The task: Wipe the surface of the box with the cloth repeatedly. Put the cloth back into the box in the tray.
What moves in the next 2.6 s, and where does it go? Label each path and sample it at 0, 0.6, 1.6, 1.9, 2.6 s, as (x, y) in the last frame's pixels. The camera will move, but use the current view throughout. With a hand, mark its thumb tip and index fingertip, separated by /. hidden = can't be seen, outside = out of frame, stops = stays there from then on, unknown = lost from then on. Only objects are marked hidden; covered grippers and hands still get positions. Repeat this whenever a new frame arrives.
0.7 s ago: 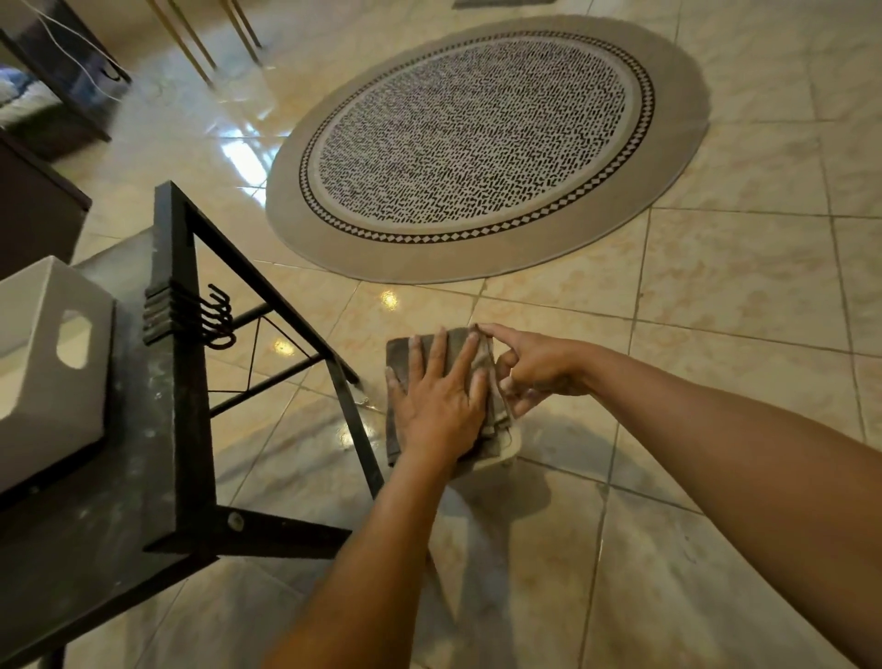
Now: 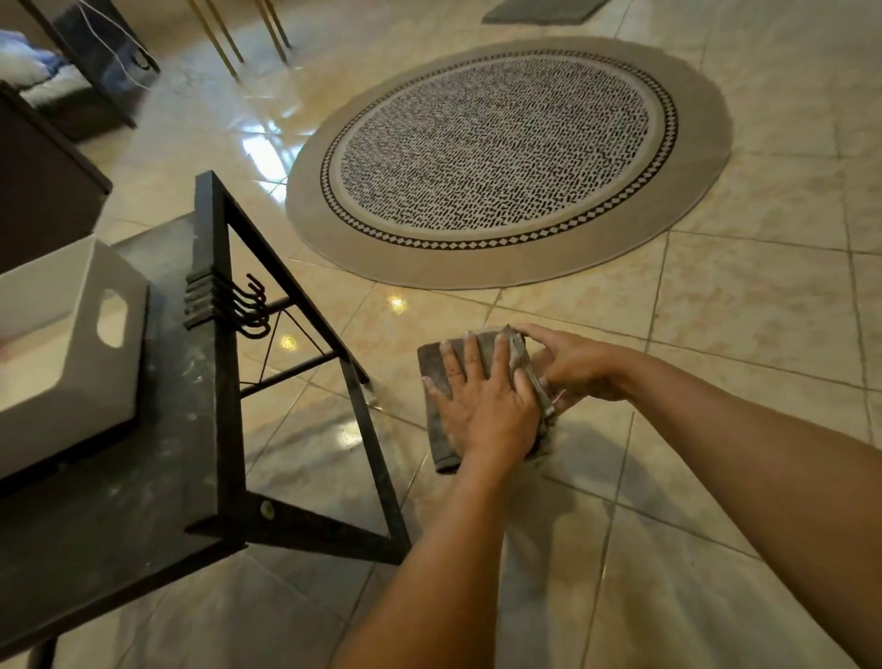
folded gray-brown cloth: (480, 397) (531, 418) outside outside (25, 350)
left hand: (520, 367)/(495, 326) (491, 379)/(432, 379) outside outside outside
right hand: (547, 391)/(506, 327) (588, 389)/(542, 323) outside outside (49, 361)/(71, 333)

